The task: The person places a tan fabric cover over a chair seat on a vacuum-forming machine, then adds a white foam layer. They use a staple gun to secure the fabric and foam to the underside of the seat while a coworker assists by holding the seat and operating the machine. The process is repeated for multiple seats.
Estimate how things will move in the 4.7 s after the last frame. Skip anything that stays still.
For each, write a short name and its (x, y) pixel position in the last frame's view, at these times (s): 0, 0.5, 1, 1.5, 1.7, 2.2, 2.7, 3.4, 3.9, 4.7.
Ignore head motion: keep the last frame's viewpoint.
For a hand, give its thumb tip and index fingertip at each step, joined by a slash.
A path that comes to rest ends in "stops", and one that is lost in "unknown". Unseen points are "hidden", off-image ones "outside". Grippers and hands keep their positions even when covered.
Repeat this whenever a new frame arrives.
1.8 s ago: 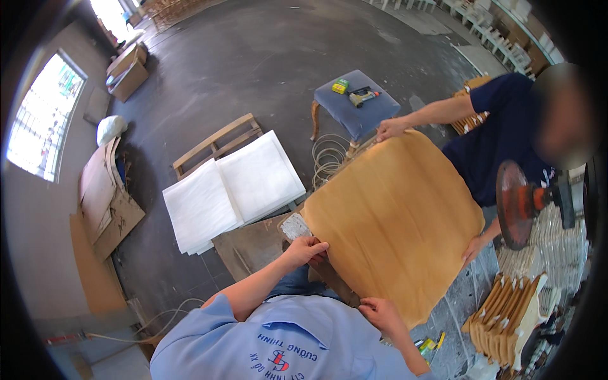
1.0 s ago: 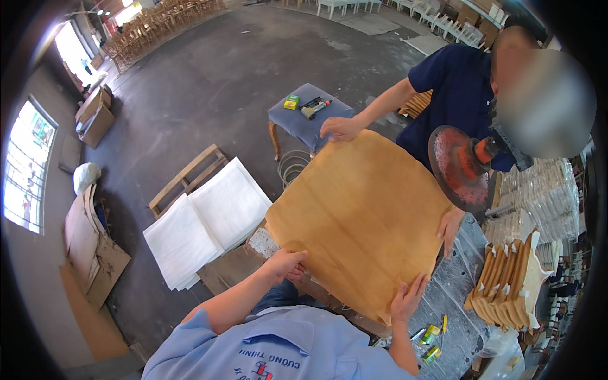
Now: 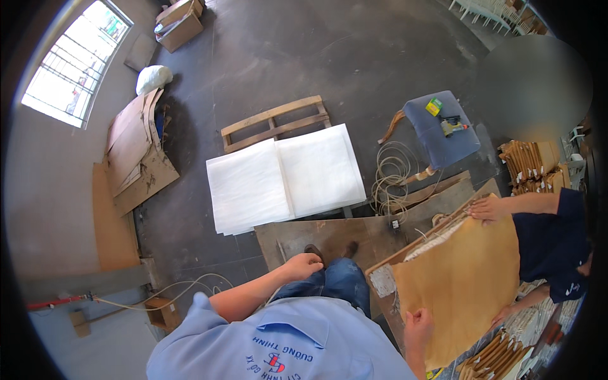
tan fabric seat cover: (458, 283) (469, 293) hidden hidden hidden hidden (471, 283) stops
wooden seat board with white foam: (249, 187) (249, 187) (249, 187) (245, 182) (244, 183) (250, 184) (257, 182) (165, 185) (134, 164) (307, 154)
left hand: (322, 266)/(321, 262) (281, 228)/(274, 223) (287, 207)/(281, 203) (277, 207)/(270, 201) (275, 206)/(267, 199) (256, 200)/(253, 201) (240, 199)/(233, 199) (89, 241)/(84, 233) (51, 142)/(43, 146) (234, 231)/(245, 233)
right hand: (406, 315)/(414, 317) (410, 328)/(418, 333) (426, 342)/(432, 348) (421, 331)/(430, 337) (422, 328)/(431, 334) (417, 331)/(427, 336) (331, 243)/(329, 240) (229, 147)/(232, 112) (179, 215)/(172, 175) (316, 132)/(333, 124)

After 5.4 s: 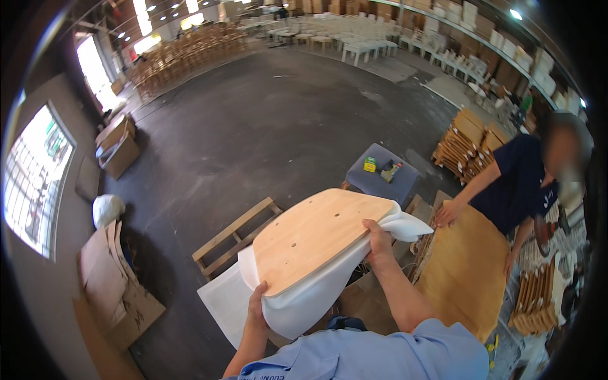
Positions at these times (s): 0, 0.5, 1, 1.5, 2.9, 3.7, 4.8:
wooden seat board with white foam: (318, 240) (336, 199) (319, 253) (424, 257) (497, 265) (479, 272) (467, 273)
left hand: (263, 282)/(278, 273) (250, 267)/(265, 250) (244, 273)/(254, 259) (319, 254)/(330, 241) (456, 242)/(452, 240) (431, 259)/(422, 260) (417, 275)/(409, 272)
right hand: (365, 219)/(366, 213) (417, 205)/(394, 192) (385, 246)/(375, 249) (471, 295)/(463, 284) (515, 305)/(508, 298) (494, 311)/(493, 303) (481, 315)/(486, 310)

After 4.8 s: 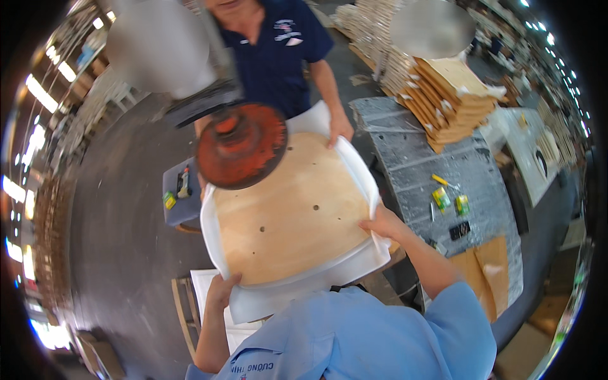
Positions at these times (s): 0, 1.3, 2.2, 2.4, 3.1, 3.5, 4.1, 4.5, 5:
left hand: (240, 273)/(239, 269) (224, 283)/(230, 284) (229, 275)/(236, 281) (227, 275)/(239, 284) (232, 279)/(239, 284) (232, 260)/(236, 267) stops
right hand: (358, 224)/(366, 204) (397, 209)/(390, 209) (387, 210)/(386, 212) (384, 213)/(386, 214) (383, 205)/(383, 206) (381, 196)/(381, 202) (379, 198)/(380, 200) (390, 198)/(391, 207) (385, 199)/(389, 209)

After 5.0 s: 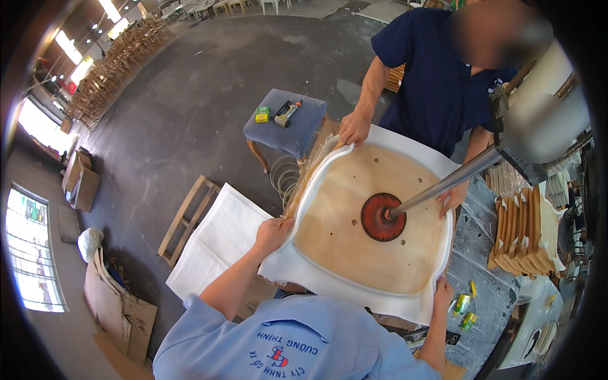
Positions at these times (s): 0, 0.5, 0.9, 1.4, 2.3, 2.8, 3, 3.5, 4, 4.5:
tan fabric seat cover: (299, 195) (308, 190) (302, 185) (307, 188) (307, 188) (293, 260) (298, 263) stops
wooden seat board with white foam: (371, 218) (382, 219) (372, 222) (384, 221) stops
left hand: (291, 219)/(288, 225) (287, 216)/(281, 228) (289, 207)/(278, 216) (335, 239)/(350, 214) (268, 238)/(269, 229) (288, 238)/(287, 252) (297, 247)/(296, 256) (300, 257)/(288, 266) (299, 245)/(295, 261) (270, 280)/(281, 287)
right hand: (442, 273)/(435, 281) (432, 274)/(429, 282) (416, 238)/(420, 238) (384, 257)/(397, 241) (357, 304)/(350, 304) (294, 285)/(289, 283) (285, 274)/(274, 278) (304, 256)/(286, 263) (295, 255)/(292, 260) (360, 302)/(351, 298)

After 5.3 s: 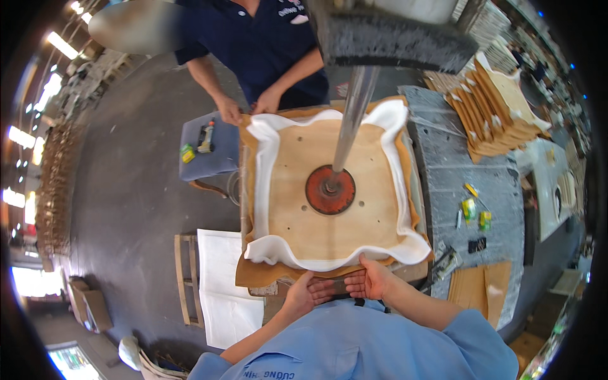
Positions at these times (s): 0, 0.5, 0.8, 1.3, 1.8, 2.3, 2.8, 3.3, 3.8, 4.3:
tan fabric seat cover: (323, 274) (316, 267) (332, 265) (356, 266) (363, 261) (348, 262) (347, 256) (338, 257) (327, 264) (390, 241)
left hand: (310, 270)/(325, 278) (319, 256)/(333, 274) (317, 256)/(324, 280) (334, 270)/(342, 283) (387, 250)/(400, 259) (392, 234)/(403, 246) (391, 229)/(396, 247) (265, 238)/(253, 240) (261, 226)/(259, 228) (374, 263)/(375, 240)
right hand: (360, 252)/(344, 275) (351, 256)/(340, 275) (350, 260)/(341, 276) (421, 264)/(418, 261) (413, 236)/(415, 249) (411, 225)/(412, 238) (419, 224)/(427, 236) (420, 228)/(421, 238) (452, 219)/(443, 234) (431, 298)/(423, 304)

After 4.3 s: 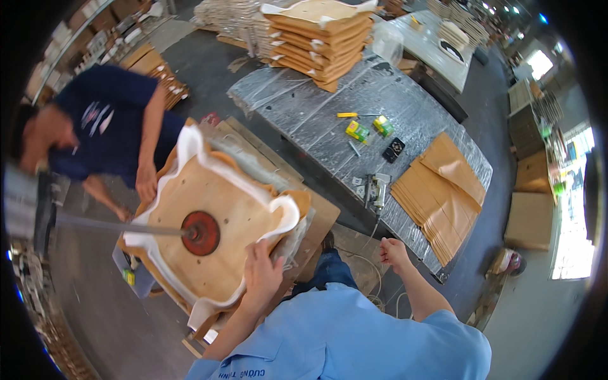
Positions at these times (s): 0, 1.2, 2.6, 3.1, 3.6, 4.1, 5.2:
tan fabric seat cover: (285, 228) (285, 228) (254, 281) (265, 273) (270, 275) (269, 277) (257, 244)
grey pneumatic staple gun: (376, 191) (381, 197) (308, 237) (306, 229) (282, 221) (280, 219) (274, 222)
left hand: (281, 258)/(265, 241) (266, 269)/(261, 258) (277, 242)/(270, 239) (275, 232)/(271, 232) (274, 228)/(269, 230) (271, 234)/(268, 233) (257, 257)/(257, 254)
right hand: (382, 235)/(380, 245) (375, 204)/(385, 200) (303, 251)/(302, 233) (303, 243)/(303, 232) (279, 232)/(286, 228) (278, 230)/(285, 227) (269, 234)/(275, 229)

